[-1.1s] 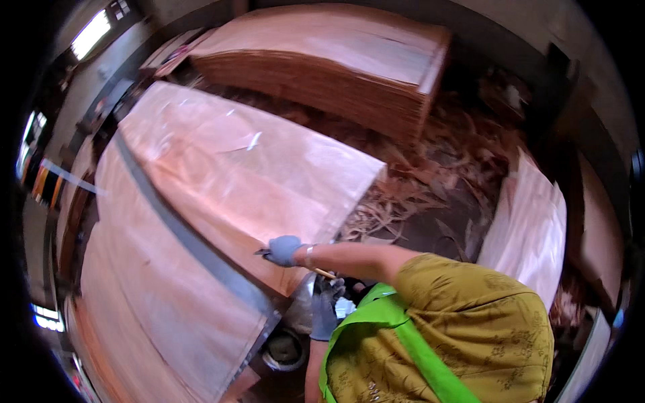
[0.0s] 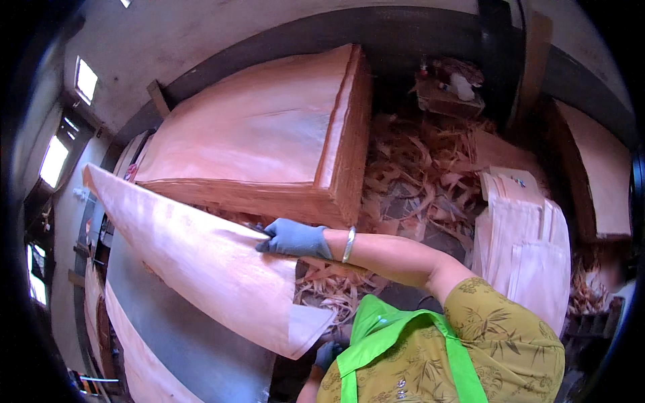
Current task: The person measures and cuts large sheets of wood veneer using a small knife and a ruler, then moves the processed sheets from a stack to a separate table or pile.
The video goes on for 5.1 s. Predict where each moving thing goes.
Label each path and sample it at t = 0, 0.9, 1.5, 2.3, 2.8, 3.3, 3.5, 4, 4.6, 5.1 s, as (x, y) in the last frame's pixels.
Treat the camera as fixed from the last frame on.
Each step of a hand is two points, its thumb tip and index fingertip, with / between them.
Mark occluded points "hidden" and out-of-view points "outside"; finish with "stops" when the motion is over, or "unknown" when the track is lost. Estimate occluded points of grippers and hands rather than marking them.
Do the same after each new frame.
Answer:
large thin wood veneer sheet: (217, 267) (258, 140) (266, 111) (266, 110) (274, 108) (267, 110) (269, 112) (275, 122) (293, 111) (294, 102)
long thin bamboo stick: (348, 266) (369, 67) (364, 57) hidden hidden (362, 63) (363, 62) (365, 69) stops
small dark knife: (259, 230) (330, 55) (332, 49) (332, 53) (350, 66) (334, 61) (335, 60) (351, 65) (346, 75) (349, 70)
left hand: (331, 339)/(338, 338) (288, 273)/(285, 265) (282, 214)/(277, 222) (309, 176)/(304, 185) (326, 201)/(322, 205) (310, 180)/(308, 181) (313, 184)/(310, 187) (317, 167)/(320, 169) (317, 193)/(324, 188) (322, 199)/(325, 193)
right hand: (257, 250)/(267, 251) (326, 62)/(325, 67) (331, 55)/(333, 60) (333, 54)/(333, 53) (349, 66)/(350, 67) (335, 63)/(335, 63) (335, 63)/(335, 63) (351, 68)/(351, 69) (347, 75)/(349, 74) (351, 71)/(353, 70)

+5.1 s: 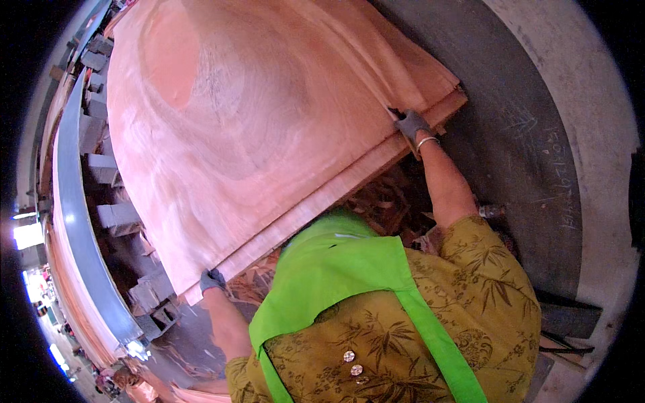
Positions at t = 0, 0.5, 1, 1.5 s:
large thin wood veneer sheet: (257, 106) (251, 105) (238, 72) (233, 73)
long thin bamboo stick: (411, 147) (412, 143) (422, 130) (406, 13)
left hand: (203, 269)/(206, 270) (207, 270)/(211, 277) (264, 225)/(246, 214) (265, 222)/(249, 212)
right hand: (394, 122)/(402, 117) (396, 117)/(399, 111) (431, 150)/(437, 147) (490, 153)/(495, 149)

